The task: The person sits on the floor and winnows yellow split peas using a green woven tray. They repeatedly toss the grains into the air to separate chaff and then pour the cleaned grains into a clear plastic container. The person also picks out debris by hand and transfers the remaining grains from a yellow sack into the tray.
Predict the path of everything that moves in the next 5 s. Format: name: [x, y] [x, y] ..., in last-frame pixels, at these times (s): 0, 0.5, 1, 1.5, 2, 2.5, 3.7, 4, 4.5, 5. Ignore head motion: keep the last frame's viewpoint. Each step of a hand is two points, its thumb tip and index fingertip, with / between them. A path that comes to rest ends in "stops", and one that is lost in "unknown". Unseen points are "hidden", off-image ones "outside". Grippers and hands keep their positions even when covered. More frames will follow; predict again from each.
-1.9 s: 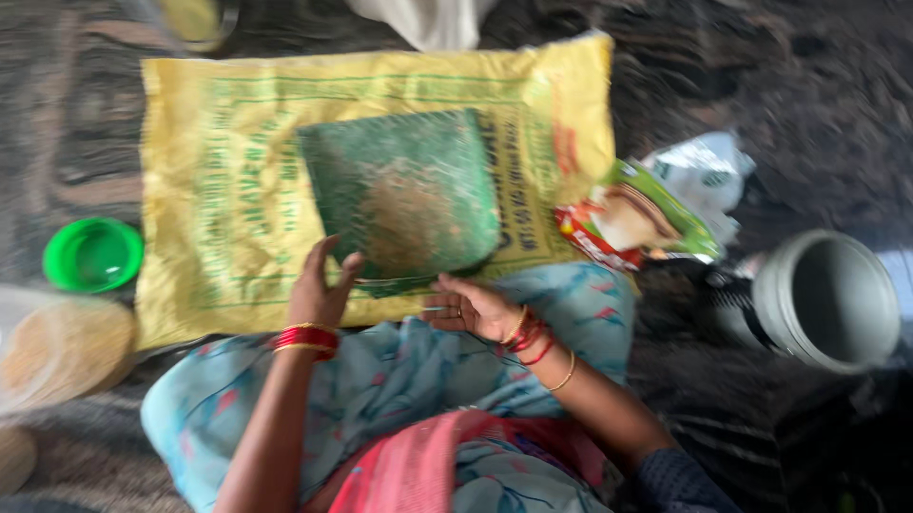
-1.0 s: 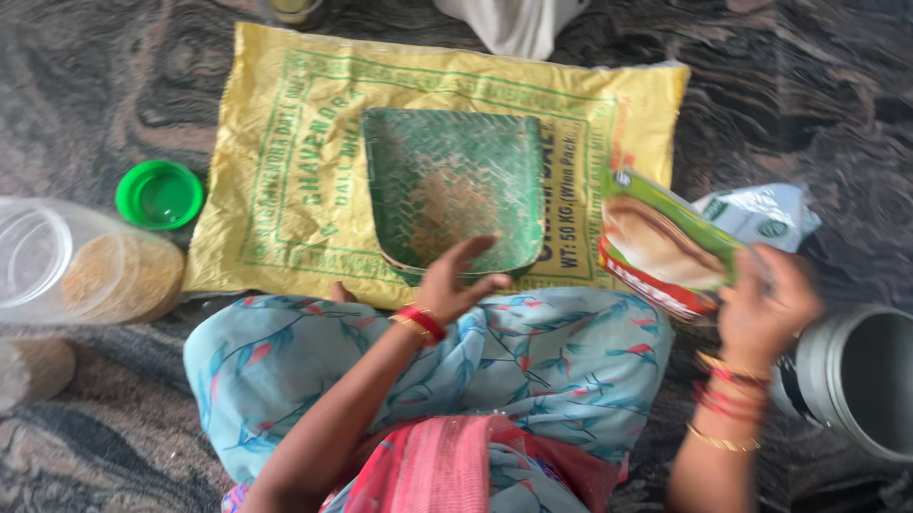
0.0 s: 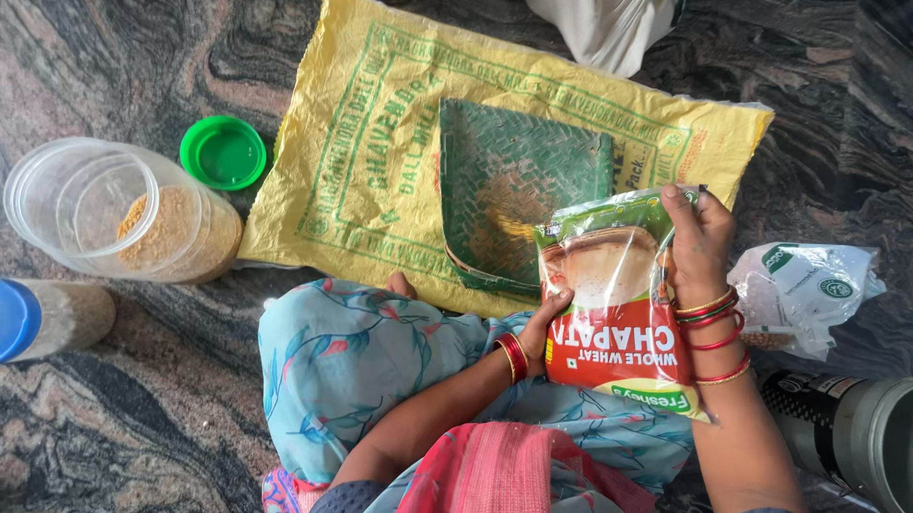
red and green chapati packet: [616, 302] [611, 289] [611, 282] [614, 284] [647, 304] [680, 304] [799, 268] [778, 287] [792, 309] [792, 309]
left hand: [565, 294]/[595, 310] [564, 283]/[602, 305] [565, 282]/[608, 306] [568, 281]/[608, 306] [586, 288]/[609, 307] [606, 283]/[611, 292] [488, 223]/[483, 180] [449, 217]/[451, 184] [450, 217]/[419, 207] [450, 215]/[444, 204]
right hand: [668, 192]/[666, 196] [656, 177]/[656, 181] [655, 171]/[653, 174] [663, 168]/[661, 174] [735, 206]/[730, 220] [821, 278]/[808, 300] [892, 267]/[858, 255] [863, 334]/[849, 333] [838, 343]/[884, 372] [577, 240]/[578, 248]

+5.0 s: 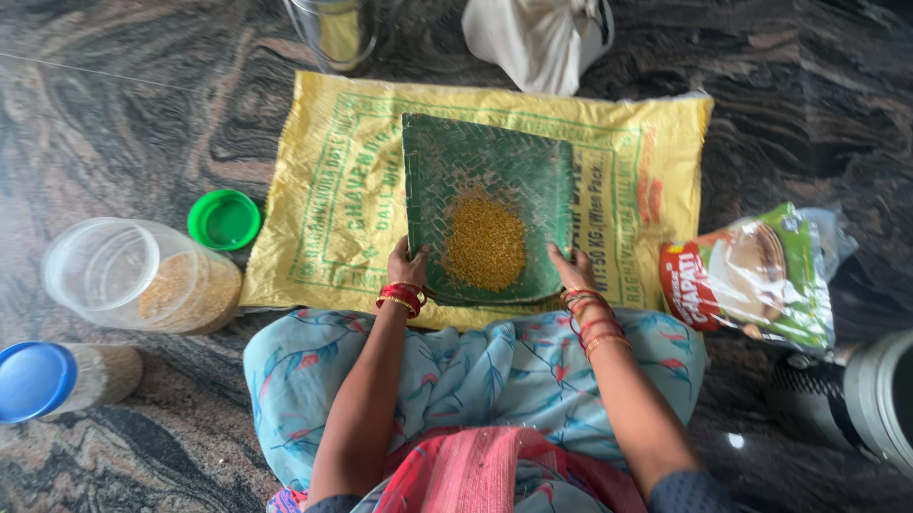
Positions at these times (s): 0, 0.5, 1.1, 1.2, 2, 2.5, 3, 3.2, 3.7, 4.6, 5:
green woven winnowing tray: [489, 211] [498, 221] [481, 246] [480, 241] [472, 211] [495, 44] [493, 53] outside [484, 140] [480, 100] [478, 62]
pile of yellow split peas: [485, 239] [489, 261] [478, 249] [478, 265] [476, 238] [523, 50] [495, 111] outside [487, 188] [481, 149] [501, 33]
left hand: [424, 242]/[418, 234] [427, 223]/[419, 236] [383, 240]/[415, 243] [385, 246]/[411, 246] [379, 233]/[395, 236] [334, 139]/[368, 109] [343, 65]/[398, 70] outside [377, 153]/[400, 148] [364, 102]/[404, 114] [339, 117]/[369, 95]
right hand: [547, 243]/[553, 251] [583, 241]/[567, 240] [572, 273]/[549, 265] [571, 271]/[550, 264] [571, 241]/[554, 234] [635, 156]/[611, 128] [625, 108]/[596, 92] [749, 35]/[706, 2] [573, 179]/[555, 172] [586, 140]/[557, 132] [579, 141]/[557, 129]

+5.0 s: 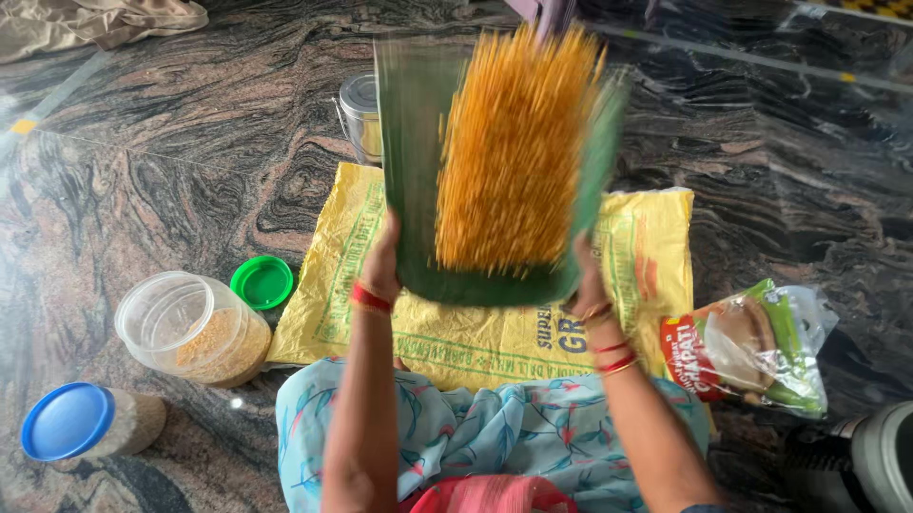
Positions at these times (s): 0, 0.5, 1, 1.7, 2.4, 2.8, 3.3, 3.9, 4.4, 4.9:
green woven winnowing tray: [496, 174] [505, 138] [491, 288] [488, 223] [538, 84] [502, 234] [500, 190] [547, 108] [498, 279] [521, 164]
pile of yellow split peas: [514, 154] [505, 179] [489, 300] [502, 184] [549, 96] [500, 256] [511, 152] [544, 130] [499, 302] [536, 161]
left hand: [389, 209]/[412, 195] [386, 140]/[422, 139] [420, 271]/[425, 294] [398, 238]/[402, 230] [374, 131]/[380, 118] [408, 239]/[416, 247] [391, 211]/[401, 204] [368, 105]/[387, 97] [427, 284]/[432, 291] [412, 227]/[415, 190]
right hand: [579, 233]/[561, 225] [615, 182]/[594, 169] [558, 308]/[552, 310] [558, 260]/[541, 255] [655, 194]/[639, 165] [576, 273]/[557, 267] [580, 249]/[558, 242] [692, 168]/[657, 141] [566, 323]/[553, 317] [607, 252]/[595, 240]

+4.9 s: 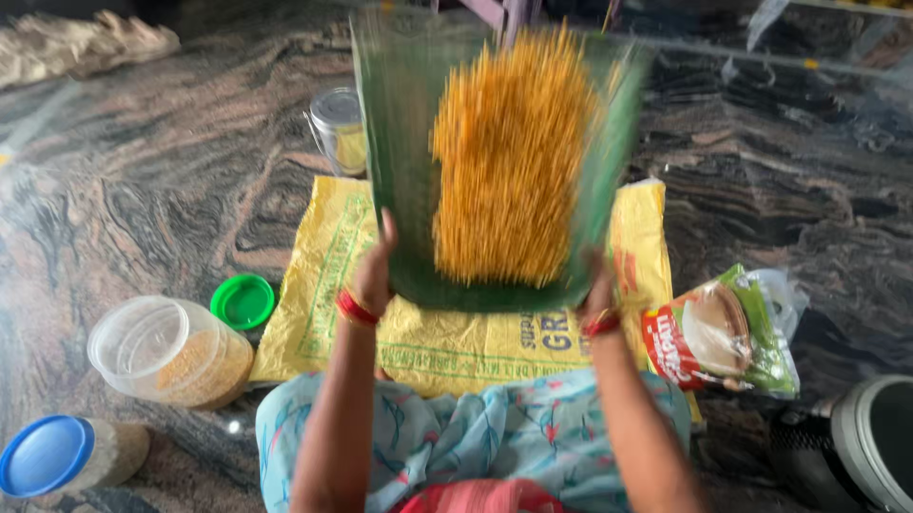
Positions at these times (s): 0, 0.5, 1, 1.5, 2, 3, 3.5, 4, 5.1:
green woven winnowing tray: [496, 168] [491, 172] [493, 304] [507, 293] [514, 348] [524, 377] stops
pile of yellow split peas: [511, 164] [496, 202] [491, 322] [505, 316] [514, 390] [520, 409] [515, 405] [505, 428] [516, 408]
left hand: [392, 236]/[394, 200] [383, 184]/[419, 192] [414, 307]/[424, 306] [411, 309]/[422, 304] [443, 374]/[430, 366] [460, 401]/[447, 390] stops
right hand: [587, 249]/[575, 237] [595, 210]/[574, 207] [562, 329]/[552, 323] [598, 345]/[579, 328] [608, 410]/[596, 399] [596, 424]/[606, 414] [573, 395]/[572, 376] [487, 382]/[480, 373] [573, 373]/[567, 365]

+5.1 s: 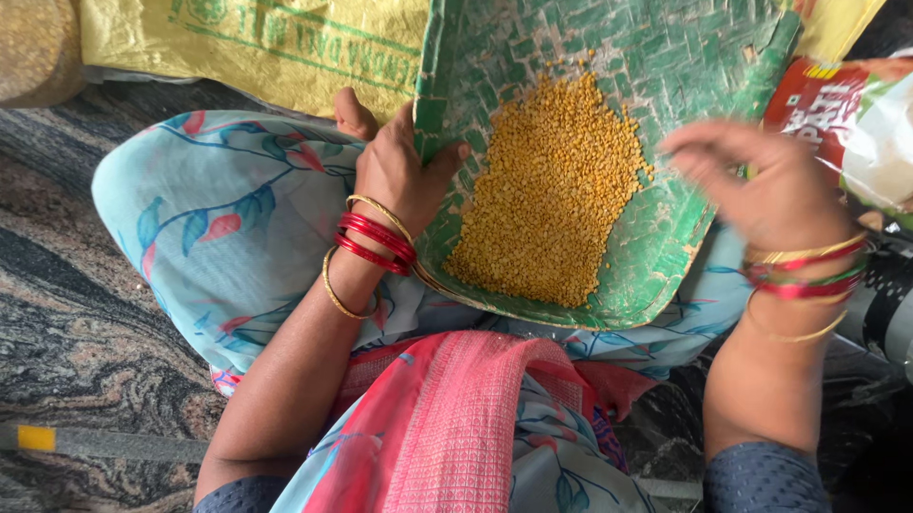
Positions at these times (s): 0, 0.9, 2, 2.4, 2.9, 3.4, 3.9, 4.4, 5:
pile of yellow split peas: [549, 195] [538, 172] [541, 160] [536, 172] [521, 181] [541, 157] [543, 157] [544, 159] [548, 179]
left hand: [461, 149]/[437, 118] [449, 129]/[436, 115] [456, 125]/[440, 106] [458, 127]/[441, 110] [458, 129]/[439, 112] [455, 127]/[438, 108] [459, 130]/[439, 108] [460, 134]/[443, 122] [464, 137]/[446, 133]
right hand: [680, 170]/[674, 150] [666, 145]/[663, 123] [534, 260]/[527, 254] [596, 153]/[609, 120] [518, 194]/[511, 123] [504, 266]/[491, 263] [502, 265]/[488, 260] [536, 234]/[533, 225] [847, 191]/[842, 182]

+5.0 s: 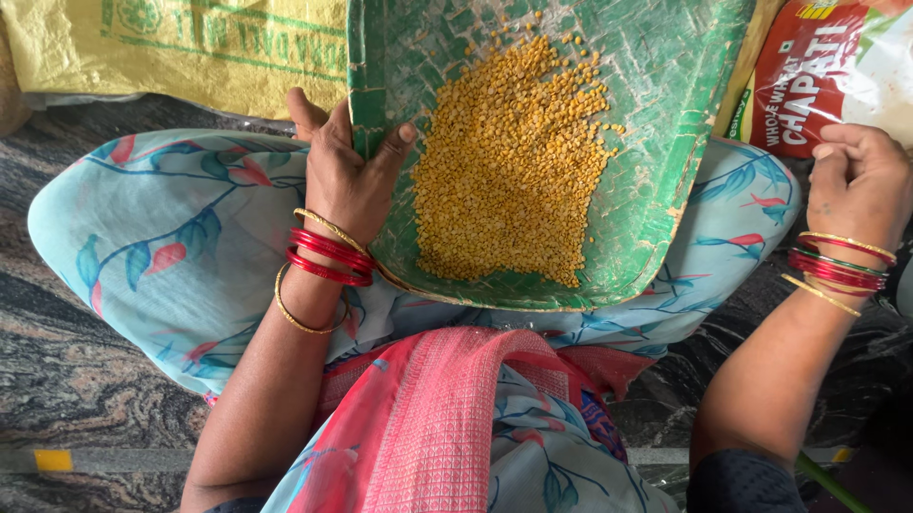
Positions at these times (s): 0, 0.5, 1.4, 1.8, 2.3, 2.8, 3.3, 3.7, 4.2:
pile of yellow split peas: [509, 164] [512, 168] [502, 162] [506, 163] [484, 165] [505, 142] [513, 160] [516, 152] [521, 146]
left hand: [413, 125]/[395, 122] [418, 130]/[400, 122] [412, 121]/[394, 106] [416, 119]/[396, 98] [412, 121]/[394, 108] [409, 119]/[392, 104] [414, 117]/[393, 102] [414, 121]/[396, 113] [421, 118]/[405, 105]
right hand: [832, 149]/[827, 140] [598, 168]/[608, 136] [618, 220]/[611, 156] [603, 182]/[603, 120] [485, 178]/[477, 106] [472, 278]/[454, 266] [642, 261]/[621, 259] [545, 254]/[518, 256] [672, 232]/[642, 211]

